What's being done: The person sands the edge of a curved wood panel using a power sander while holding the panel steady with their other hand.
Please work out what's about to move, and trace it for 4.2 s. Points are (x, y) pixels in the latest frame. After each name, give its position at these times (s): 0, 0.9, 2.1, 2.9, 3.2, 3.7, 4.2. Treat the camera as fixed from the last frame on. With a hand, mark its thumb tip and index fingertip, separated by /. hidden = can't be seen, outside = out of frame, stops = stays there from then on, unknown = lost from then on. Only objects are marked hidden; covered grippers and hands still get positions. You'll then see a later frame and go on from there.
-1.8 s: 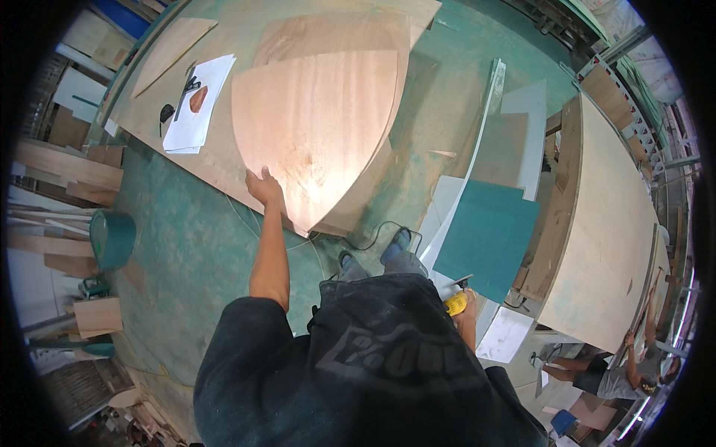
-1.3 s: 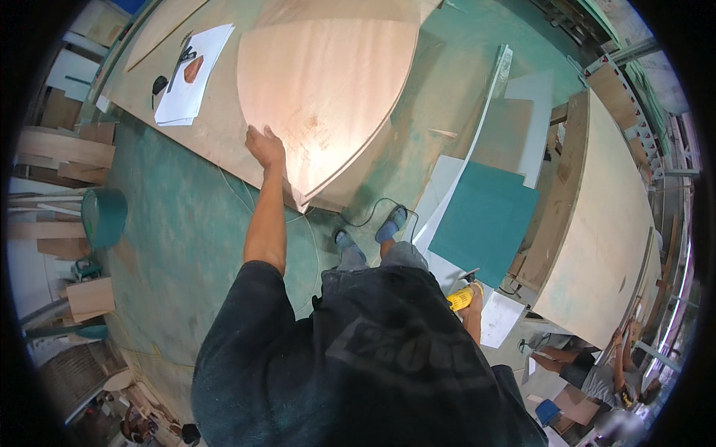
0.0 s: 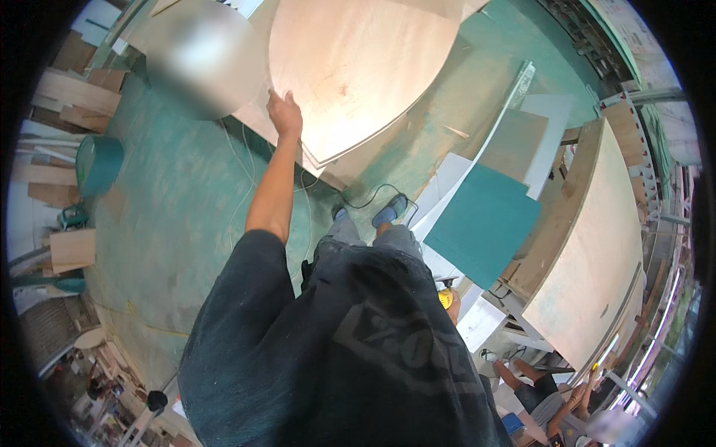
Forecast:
shield-shaped plywood panel: (352, 61) (369, 62) (367, 69) (338, 67) (329, 66) (339, 56) (363, 39)
yellow power sander: (445, 298) (435, 289) (418, 284) (437, 277) (441, 272) (440, 269) (454, 238)
left hand: (295, 94)/(272, 91) (332, 160)/(308, 133) (313, 150)/(303, 152) (340, 162)/(316, 142) (341, 163)/(319, 141) (318, 156)/(296, 138) (326, 160)/(296, 147)
right hand: (451, 288)/(448, 289) (448, 277)/(445, 277) (435, 275)/(432, 277) (443, 271)/(444, 271) (445, 263)/(445, 263) (448, 258)/(447, 259) (463, 225)/(460, 227)

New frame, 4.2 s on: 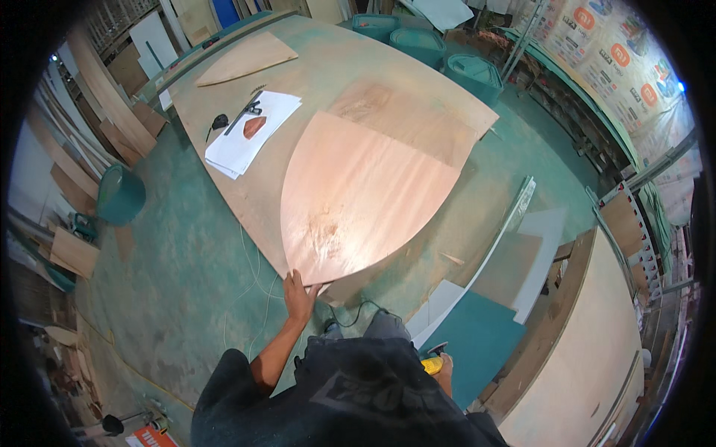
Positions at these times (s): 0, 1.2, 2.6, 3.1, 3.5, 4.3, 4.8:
shield-shaped plywood panel: (356, 194) (405, 113) (437, 91) (427, 81) stops
longer curved plywood panel: (397, 121) (404, 60) (374, 57) stops
yellow power sander: (433, 362) (506, 307) hidden (496, 85) (473, 92) (432, 140) (431, 139)
left hand: (319, 286)/(294, 269) (411, 190)/(388, 179) (418, 109)/(398, 104) (431, 124)/(412, 122) (420, 191)/(410, 192) (396, 348)/(396, 348) (430, 354)/(428, 356)
right hand: (443, 350)/(440, 352) (496, 315)/(501, 313) (512, 118)/(511, 118) (480, 81)/(475, 81) (445, 90)/(439, 90) (414, 137)/(412, 144) (413, 147)/(427, 134)

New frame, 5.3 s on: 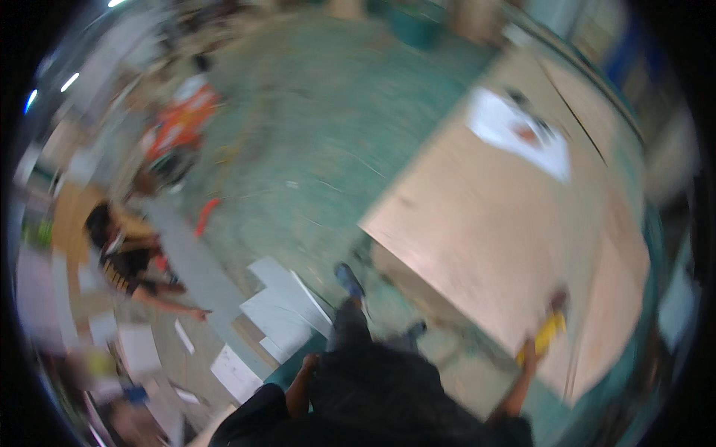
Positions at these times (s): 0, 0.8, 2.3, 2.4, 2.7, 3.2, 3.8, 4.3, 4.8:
yellow power sander: (546, 331) hidden (548, 345) stops
shield-shaped plywood panel: (587, 106) (587, 106) (587, 106) (587, 106) (587, 106) (591, 122) (554, 61) (520, 60) (447, 61)
left hand: (326, 355)/(325, 356) (286, 269)/(284, 275) (370, 102)/(366, 104) (375, 98)/(371, 99) (433, 66)/(429, 69) (446, 75)/(445, 75) (538, 70)/(532, 80) (532, 75)/(530, 83) (478, 102)/(479, 109)
right hand: (530, 341)/(531, 344) (439, 230)/(463, 229) (448, 119)/(451, 126) (451, 115)/(453, 122) (500, 90)/(496, 93) (568, 122)/(562, 122) (526, 70)/(528, 81) (483, 49)/(484, 64) (389, 59)/(385, 75)

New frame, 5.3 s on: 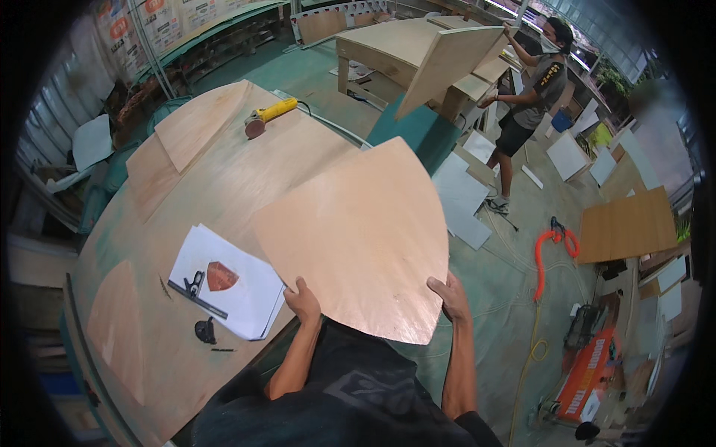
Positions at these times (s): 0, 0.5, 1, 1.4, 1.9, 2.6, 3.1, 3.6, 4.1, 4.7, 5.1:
yellow power sander: (272, 113) (272, 113) (272, 113) (272, 113) (272, 113) (285, 112) (383, 128) (484, 207) (495, 192) (483, 193) (476, 196)
shield-shaped plywood panel: (360, 240) (336, 179) (334, 183) (332, 184) (324, 177) (320, 166) (325, 179) (338, 173) (351, 171) (370, 170) (370, 170)
left hand: (297, 275)/(298, 279) (310, 238)/(300, 250) (360, 245)/(346, 266) (365, 249)/(353, 269) (323, 214)/(305, 225) (326, 222)/(307, 229) (311, 219)/(292, 227) (351, 219)/(328, 215) (384, 241)/(384, 212) (440, 216)/(429, 217) (499, 207)/(490, 209)
right hand: (428, 279)/(426, 264) (397, 195)/(400, 189) (421, 213)/(417, 207) (426, 192)/(425, 193) (297, 128)/(297, 121) (276, 126)/(276, 107) (378, 145)/(379, 126) (475, 212)/(473, 202) (488, 190)/(475, 189) (479, 180)/(467, 180) (471, 181)/(462, 187)

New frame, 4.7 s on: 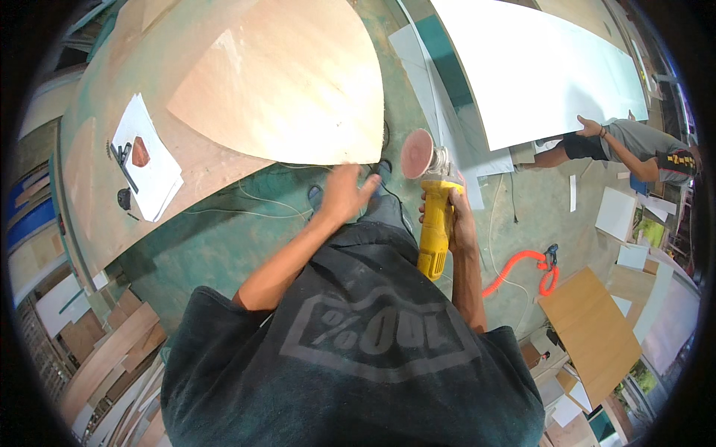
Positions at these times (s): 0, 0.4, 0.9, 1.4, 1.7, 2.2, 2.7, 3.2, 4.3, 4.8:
yellow power sander: (436, 215) (429, 207) (421, 211) (409, 210) (411, 209) (411, 208) (412, 213) (413, 206) (418, 197) (412, 218)
left hand: (378, 184)/(366, 175) (446, 243)/(445, 228) (432, 244)/(429, 238) (355, 114)/(338, 87) stops
right hand: (455, 187)/(449, 168) (449, 175)/(440, 168) (437, 168)/(427, 161) (418, 165)/(414, 156) (417, 164)/(415, 155) (417, 165)/(414, 157) (420, 167)/(415, 160) (418, 162)/(416, 153) (423, 152)/(420, 146) (417, 174)/(413, 166)

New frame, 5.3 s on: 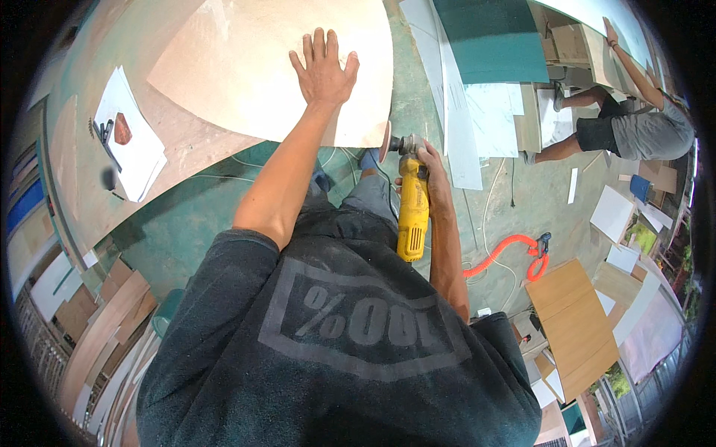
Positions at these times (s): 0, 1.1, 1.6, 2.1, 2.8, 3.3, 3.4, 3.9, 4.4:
yellow power sander: (412, 199) (424, 164) (430, 159) (415, 183) (412, 186) (417, 176) (417, 176) (409, 206) (425, 157)
right hand: (423, 149)/(418, 141) (428, 113)/(425, 109) (435, 109)/(428, 105) (425, 133)/(422, 125) (419, 137)/(416, 130) (425, 125)/(420, 117) (426, 126)/(421, 119) (417, 160)/(414, 154) (432, 105)/(425, 100)

